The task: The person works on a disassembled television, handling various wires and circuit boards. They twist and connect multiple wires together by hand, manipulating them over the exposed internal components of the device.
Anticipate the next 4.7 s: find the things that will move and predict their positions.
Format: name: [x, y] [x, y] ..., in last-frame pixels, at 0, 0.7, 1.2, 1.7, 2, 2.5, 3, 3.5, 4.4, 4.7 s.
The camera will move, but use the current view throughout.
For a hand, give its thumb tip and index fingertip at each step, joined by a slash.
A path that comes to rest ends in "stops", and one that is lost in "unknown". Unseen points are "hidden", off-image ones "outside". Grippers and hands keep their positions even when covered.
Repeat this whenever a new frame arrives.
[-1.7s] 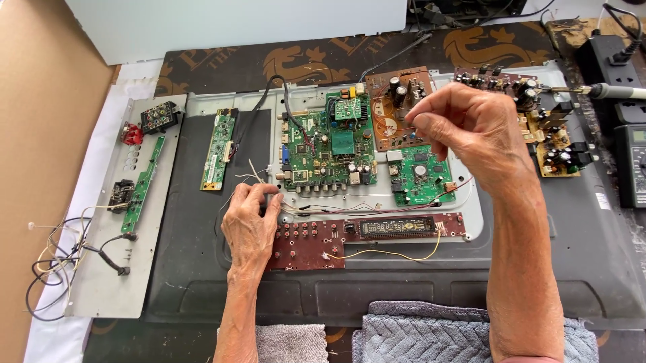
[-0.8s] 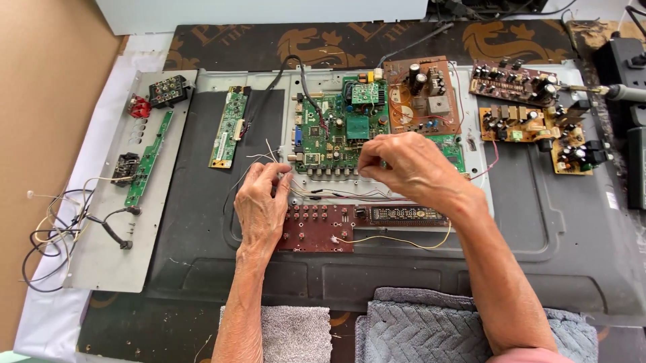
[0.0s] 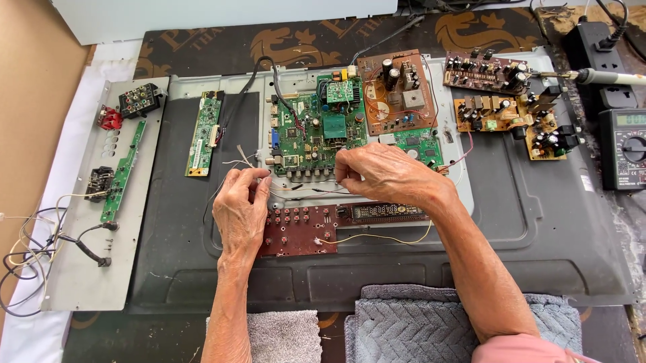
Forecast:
short cream wire: [258, 173] [263, 180] [273, 176] [244, 161] [239, 174] [257, 172] [254, 173] [261, 174] stops
thin black wire: [328, 190] [326, 192] [318, 189] [307, 193] [305, 197] [308, 196] [343, 157] [362, 157] stops
left hand: [267, 176]/[267, 179] [255, 170]/[260, 171] [285, 179]/[292, 180] [264, 177]/[274, 172] [242, 177]/[258, 173] [258, 181]/[271, 169] [259, 178]/[266, 174] [263, 177]/[268, 172] stops
right hand: [345, 184]/[349, 186] [335, 181]/[336, 183] [322, 183]/[327, 182] [321, 195]/[325, 198] [322, 205]/[322, 207] [328, 212]/[329, 213] [350, 133]/[349, 129] [363, 119]/[362, 114] stops

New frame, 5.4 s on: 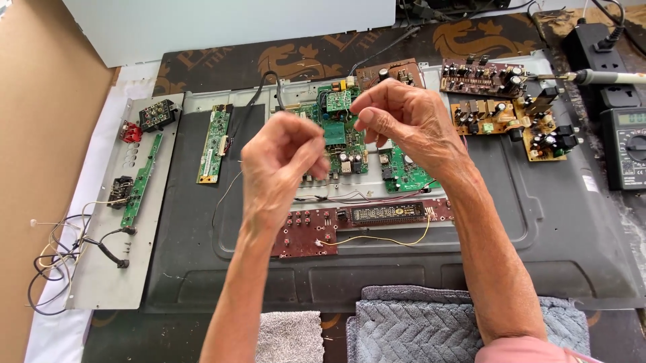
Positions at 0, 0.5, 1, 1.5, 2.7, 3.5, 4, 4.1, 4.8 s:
short cream wire: [298, 142] [329, 106] [322, 117] [326, 129] [334, 114] [319, 118] [321, 119] [324, 120] [329, 119]
thin black wire: [361, 161] [387, 167] [378, 170] [380, 174] [378, 173] [381, 171] [380, 170] [381, 170] [378, 166]
left hand: [322, 143]/[320, 138] [334, 105]/[330, 106] [313, 105]/[317, 107] [292, 120]/[296, 120] [307, 126]/[311, 129] [324, 108]/[336, 123] [325, 108]/[328, 118] [326, 107]/[329, 116] [320, 104]/[331, 112]
right hand: [357, 117]/[354, 109] [360, 119]/[359, 112] [348, 136]/[350, 135] [368, 135]/[370, 139] [366, 127]/[370, 118] [349, 140]/[354, 133] [346, 140]/[352, 137] [349, 137]/[355, 136] [351, 132]/[356, 127]

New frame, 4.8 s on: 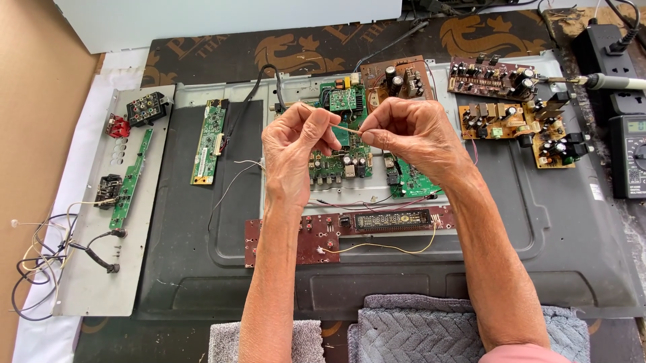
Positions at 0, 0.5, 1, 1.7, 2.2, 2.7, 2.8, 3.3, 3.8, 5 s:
short cream wire: [335, 125] [357, 108] [357, 111] [362, 122] [362, 120] [360, 122] [359, 123] [355, 135] [360, 139] [354, 101]
thin black wire: [386, 175] [395, 177] [394, 176] [396, 180] [396, 179] [395, 181] [395, 182] [392, 188] [391, 188] [392, 181]
large green main circuit board: [328, 137] [328, 137] [328, 137] [328, 137] [324, 134] [314, 132] stops
left hand: [327, 110]/[337, 117] [296, 112]/[298, 107] [302, 130]/[294, 124] [301, 124]/[302, 131] [298, 124]/[299, 129] [287, 122]/[287, 130] [287, 122]/[288, 130] [286, 122]/[284, 124] stops
right hand: [358, 138]/[363, 133] [379, 128]/[379, 122] [378, 132]/[379, 127] [388, 135]/[383, 133] [389, 135]/[382, 134] [386, 137]/[382, 136] [385, 136]/[381, 137] [383, 144]/[380, 146] [387, 153]/[379, 149] [374, 128]/[376, 124]

